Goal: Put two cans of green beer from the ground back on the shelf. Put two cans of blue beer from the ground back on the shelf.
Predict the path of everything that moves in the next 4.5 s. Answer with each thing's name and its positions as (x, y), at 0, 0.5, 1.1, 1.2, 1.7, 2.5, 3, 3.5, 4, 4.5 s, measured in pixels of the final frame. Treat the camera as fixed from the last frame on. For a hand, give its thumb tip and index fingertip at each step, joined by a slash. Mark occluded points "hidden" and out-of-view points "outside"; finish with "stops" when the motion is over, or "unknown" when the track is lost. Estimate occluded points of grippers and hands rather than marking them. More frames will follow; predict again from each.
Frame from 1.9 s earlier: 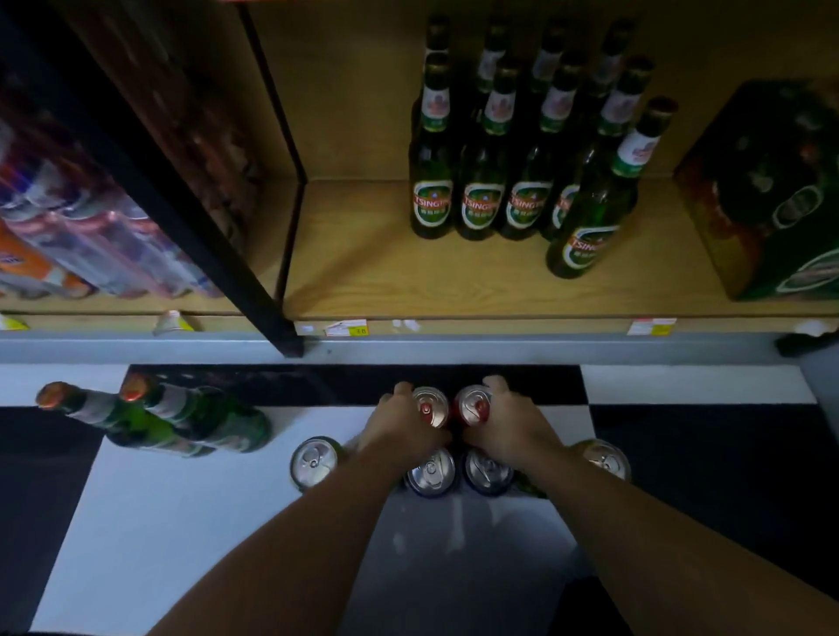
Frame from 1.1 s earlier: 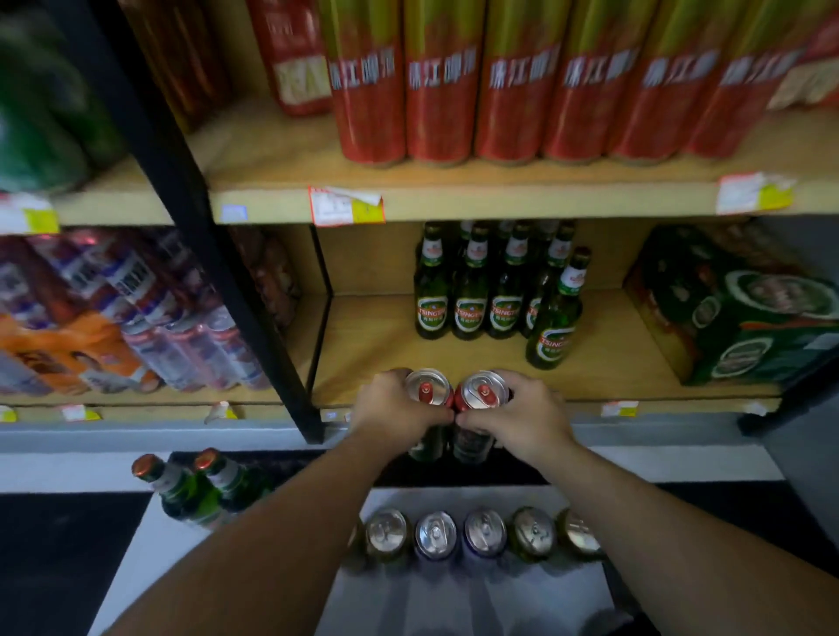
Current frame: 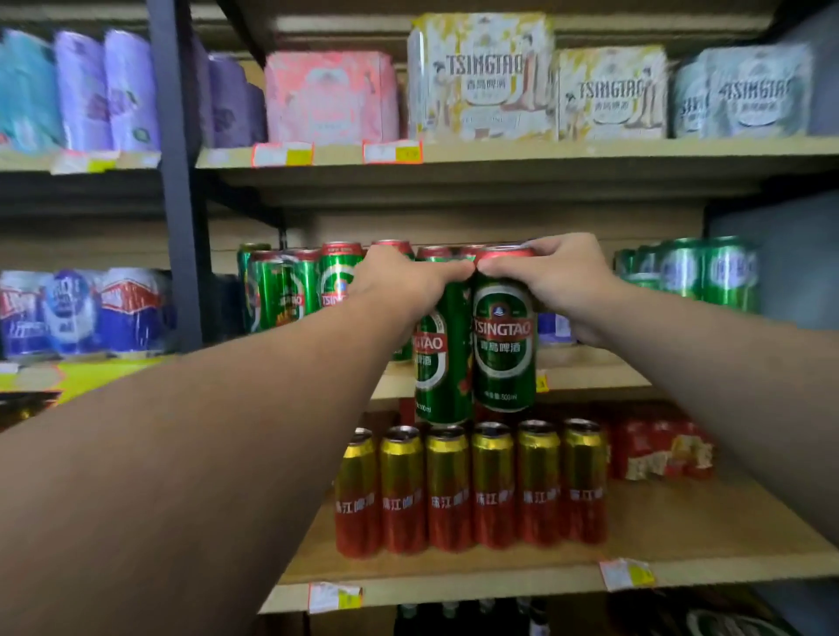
green Tsingtao can with red rim: (442, 338) (444, 301) (443, 306) (442, 305) (441, 302) stops
green Tsingtao can with red rim: (505, 330) (497, 293) (494, 303) (495, 303) (493, 303) (487, 302) (483, 302) (483, 301) stops
left hand: (488, 258)/(436, 281) (483, 217)/(431, 234) (473, 251)/(436, 272) (471, 268)/(436, 288) (465, 339)/(430, 334) (458, 337)/(419, 328) (457, 335)/(416, 331) (458, 335)/(414, 329) (428, 402)/(391, 383) (357, 631)/(331, 602)
right hand: (477, 267)/(499, 262) (470, 225)/(494, 228) (476, 266)/(487, 254) (478, 279)/(489, 261) (482, 347)/(486, 321) (481, 351)/(489, 325) (478, 348)/(496, 322) (476, 347)/(494, 323) (451, 399)/(462, 372) (378, 626)/(389, 594)

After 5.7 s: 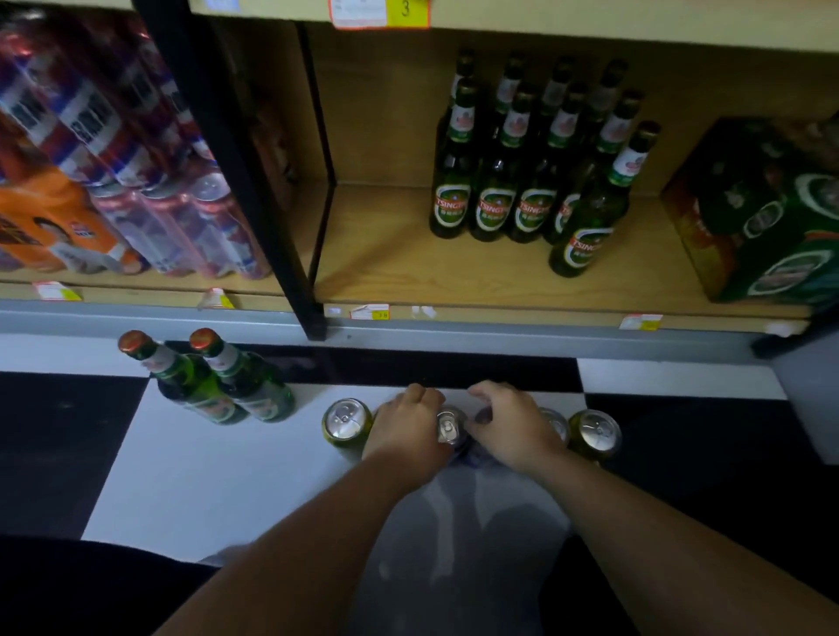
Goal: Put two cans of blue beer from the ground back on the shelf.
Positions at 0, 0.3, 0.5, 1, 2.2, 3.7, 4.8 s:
blue and silver Laoshan can: (450, 431) (455, 432) (454, 431) (457, 409) hidden hidden hidden
blue and silver Laoshan can: (481, 434) (490, 433) (491, 431) (506, 409) hidden hidden hidden
right hand: (463, 418)/(466, 384) (491, 448)/(492, 393) (484, 451)/(494, 392) (495, 439)/(496, 390) unknown

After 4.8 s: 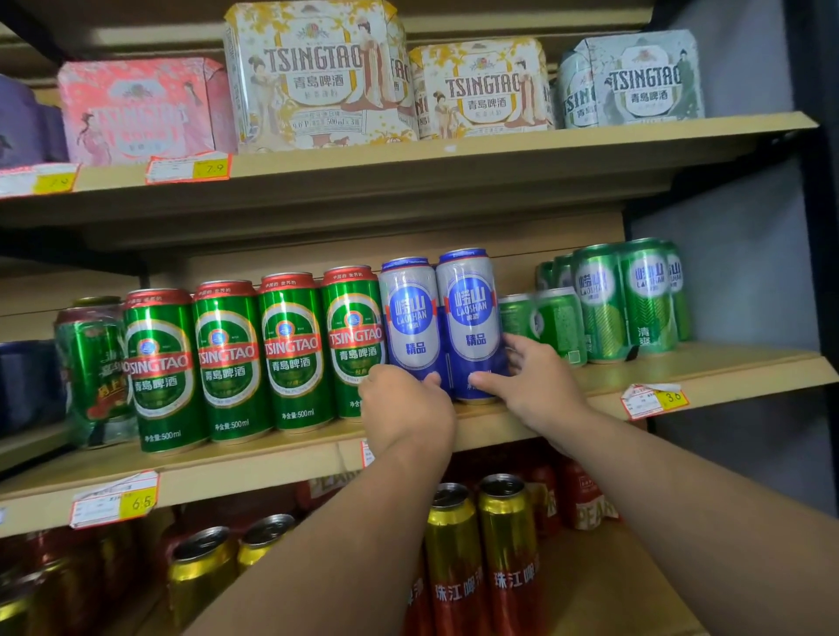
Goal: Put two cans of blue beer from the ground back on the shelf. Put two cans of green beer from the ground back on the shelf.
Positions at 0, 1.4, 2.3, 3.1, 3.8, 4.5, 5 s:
blue and silver Laoshan can: (414, 328) (397, 311) stops
blue and silver Laoshan can: (472, 324) (499, 310) stops
green Pearl River can with yellow rim: outside outside outside outside outside (563, 420) (559, 307)
green Pearl River can with yellow rim: hidden hidden outside outside outside (707, 441) (648, 281)
left hand: (431, 370)/(392, 377) outside outside outside outside (601, 346)/(565, 332) (616, 217)/(542, 239)
right hand: (464, 381)/(488, 333) outside outside outside outside (643, 346)/(626, 307) (610, 231)/(601, 225)

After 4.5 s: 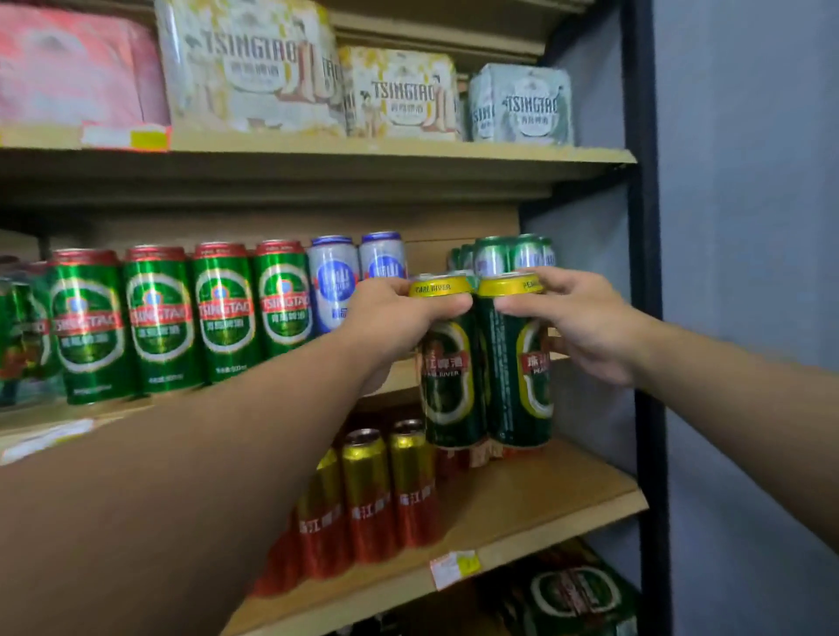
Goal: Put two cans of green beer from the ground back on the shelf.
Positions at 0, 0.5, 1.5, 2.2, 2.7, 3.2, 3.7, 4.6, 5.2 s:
green Pearl River can with yellow rim: (448, 363) (464, 269) (453, 289) (444, 289) (440, 292) stops
green Pearl River can with yellow rim: (518, 359) (513, 261) (495, 281) (483, 285) (477, 287) (483, 299) stops
left hand: (471, 307)/(451, 299) (495, 218)/(445, 229) (466, 250)/(432, 235) (455, 281)/(429, 238) (455, 283)/(430, 239) (460, 311)/(445, 245) (423, 561)/(414, 496) outside outside
right hand: (495, 307)/(491, 282) (492, 227)/(488, 222) (486, 295)/(486, 250) (472, 324)/(477, 287) (471, 326)/(473, 290) (486, 335)/(494, 306) (442, 564)/(443, 548) outside outside

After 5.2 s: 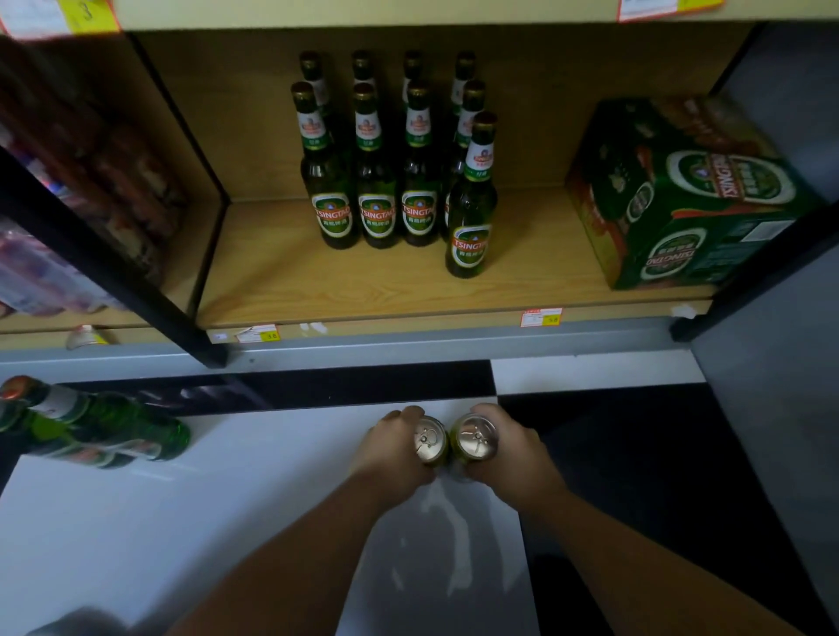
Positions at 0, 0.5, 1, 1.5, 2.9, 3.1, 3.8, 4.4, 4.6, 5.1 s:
green Pearl River can with yellow rim: (430, 445) (472, 303) hidden hidden hidden hidden hidden hidden hidden hidden
green Pearl River can with yellow rim: (473, 442) (566, 304) hidden hidden hidden hidden hidden hidden hidden hidden
left hand: (434, 468)/(424, 415) (509, 314)/(495, 239) unknown
right hand: (460, 470)/(464, 423) (552, 319)/(583, 230) unknown

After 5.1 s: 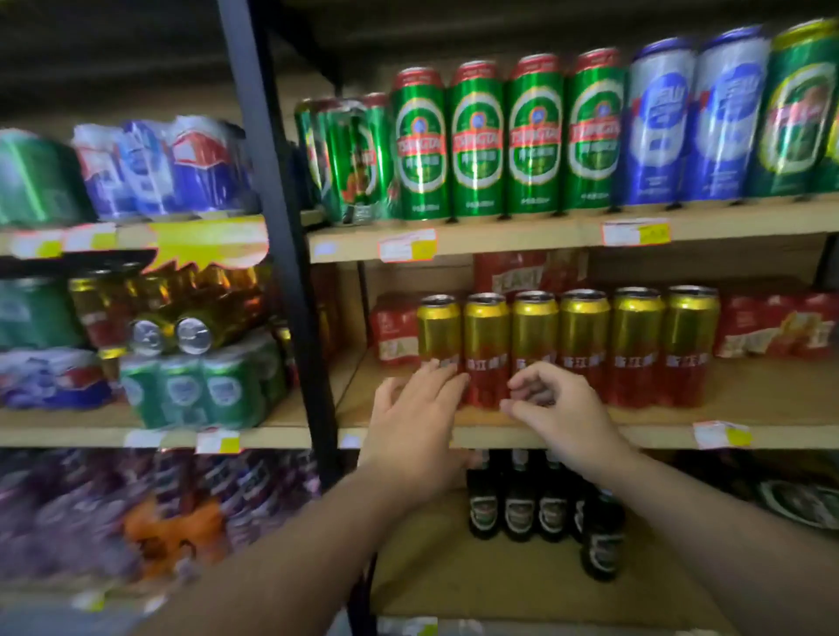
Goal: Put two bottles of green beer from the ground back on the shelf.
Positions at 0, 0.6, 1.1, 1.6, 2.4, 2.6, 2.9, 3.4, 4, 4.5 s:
green glass beer bottle: hidden outside outside outside outside outside outside (471, 575) (506, 532) (519, 525)
green glass beer bottle: hidden outside outside outside outside outside outside (536, 568) (553, 529) (562, 524)
left hand: (486, 446)/(473, 356) outside/(302, 584) outside/(222, 626) outside outside outside (382, 619)/(372, 616) (483, 539)/(480, 536) (519, 496)/(516, 484) (534, 489)/(528, 476)
right hand: (496, 403)/(507, 393) outside/(332, 626) outside outside outside outside (408, 609)/(421, 610) (518, 528)/(519, 516) (540, 491)/(538, 480) (550, 483)/(550, 469)

